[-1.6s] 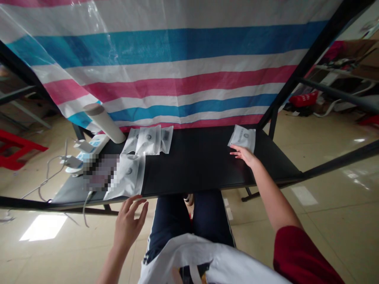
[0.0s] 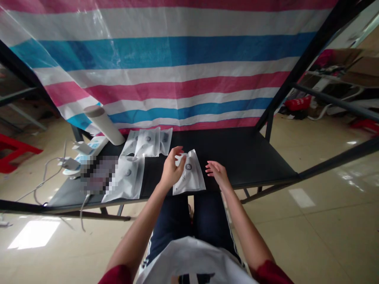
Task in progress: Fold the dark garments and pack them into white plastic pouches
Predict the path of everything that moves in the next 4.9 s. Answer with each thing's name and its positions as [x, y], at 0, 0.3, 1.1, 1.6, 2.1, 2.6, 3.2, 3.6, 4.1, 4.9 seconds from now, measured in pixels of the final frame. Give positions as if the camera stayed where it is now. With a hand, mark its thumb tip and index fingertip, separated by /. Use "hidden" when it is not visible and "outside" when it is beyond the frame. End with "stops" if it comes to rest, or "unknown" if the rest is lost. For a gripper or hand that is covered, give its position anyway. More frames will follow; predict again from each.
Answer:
white plastic pouch: [189, 174] [189, 177] [188, 174] [190, 170] [189, 167] [189, 165] [190, 171] stops
dark brown garment: hidden hidden hidden hidden hidden [212, 171] [192, 168] [191, 169] [192, 164] [193, 160]
left hand: [184, 157]/[183, 149] [193, 150]/[194, 146] [190, 152]/[191, 147] [193, 149]/[192, 145] [186, 167]/[184, 157] [191, 171]/[189, 159] [182, 171]/[175, 158] [169, 174]/[172, 167] [175, 171]/[174, 163] [187, 163]/[189, 162]
right hand: [209, 163]/[207, 163] [195, 151]/[194, 152] [196, 161]/[193, 163] [202, 184]/[202, 181] [193, 170]/[193, 169] [209, 163]/[209, 160] [204, 162]/[205, 163] [206, 170]/[207, 164] [208, 168]/[209, 164] [213, 166]/[211, 166]

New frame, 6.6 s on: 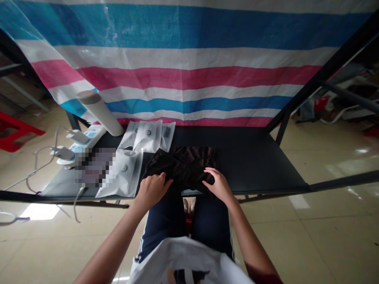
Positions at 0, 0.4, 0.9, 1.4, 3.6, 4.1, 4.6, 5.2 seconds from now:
left hand: [172, 179]/[166, 178] [183, 189]/[173, 164] [180, 183]/[172, 163] [175, 177]/[171, 165] unknown
right hand: [204, 180]/[203, 171] [200, 191]/[207, 166] [211, 181]/[216, 163] [258, 165]/[266, 161] [275, 166]/[285, 162] stops

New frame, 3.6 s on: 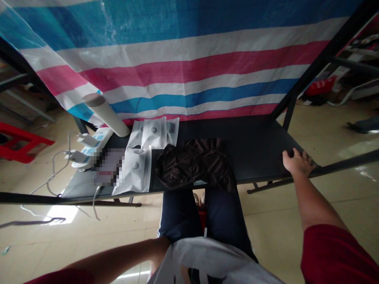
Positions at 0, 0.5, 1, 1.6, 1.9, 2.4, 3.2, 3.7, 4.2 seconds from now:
dark brown garment: [194, 163] [194, 163] [194, 163] [195, 163] [197, 162] [211, 161] [208, 162] [205, 172] [203, 168]
right hand: [285, 151]/[295, 146] [286, 151]/[295, 149] [284, 150]/[295, 147] [285, 150]/[296, 148] [285, 150]/[296, 149] [284, 150]/[296, 149] [238, 171]/[223, 157] [237, 187]/[217, 178] [228, 181]/[219, 177]

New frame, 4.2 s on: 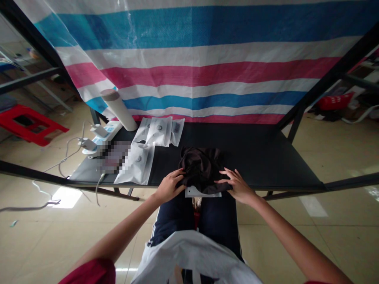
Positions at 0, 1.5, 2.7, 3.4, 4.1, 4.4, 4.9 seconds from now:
dark brown garment: [202, 170] [200, 163] [201, 167] [205, 169] [201, 168] [201, 161] [202, 158]
left hand: [187, 185]/[187, 181] [185, 162]/[184, 160] [188, 166]/[185, 158] [208, 195]/[205, 181] [192, 190]/[201, 181] [198, 170]/[197, 167] [198, 163]/[197, 159]
right hand: [225, 184]/[216, 180] [221, 161]/[219, 159] [220, 167]/[223, 159] [199, 149]/[199, 144] [205, 194]/[200, 180] [203, 172]/[205, 167] [202, 173]/[199, 165]

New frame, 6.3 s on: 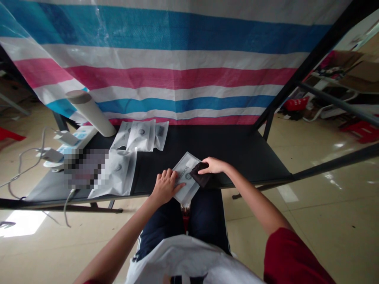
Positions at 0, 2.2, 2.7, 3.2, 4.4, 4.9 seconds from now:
white plastic pouch: [185, 179] [182, 170] [187, 167] [186, 183] [142, 173] [142, 173]
left hand: [185, 183]/[177, 179] [197, 173]/[195, 176] [195, 190]/[195, 192] [200, 204]/[200, 209] [144, 138]/[132, 133] [146, 131]/[133, 131]

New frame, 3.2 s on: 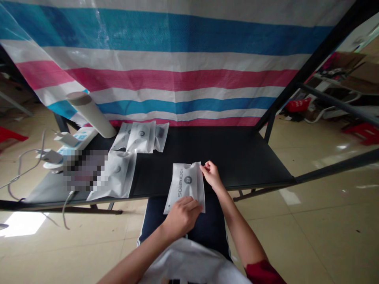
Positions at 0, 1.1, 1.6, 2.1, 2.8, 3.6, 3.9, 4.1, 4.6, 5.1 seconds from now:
white plastic pouch: [185, 187] [141, 176] stops
white plastic pouch: [142, 137] [143, 137] [141, 136] [170, 146] [192, 177] [189, 177] [188, 174] stops
left hand: [200, 208]/[200, 213] [144, 139]/[132, 135] [146, 133]/[133, 133] [174, 141]/[162, 137] [202, 151]/[200, 146] [195, 154]/[195, 155] [193, 151]/[193, 152] [195, 150]/[194, 148] [189, 167]/[186, 156] [189, 169]/[188, 156]
right hand: [199, 167]/[207, 169] [227, 163]/[230, 156] unknown

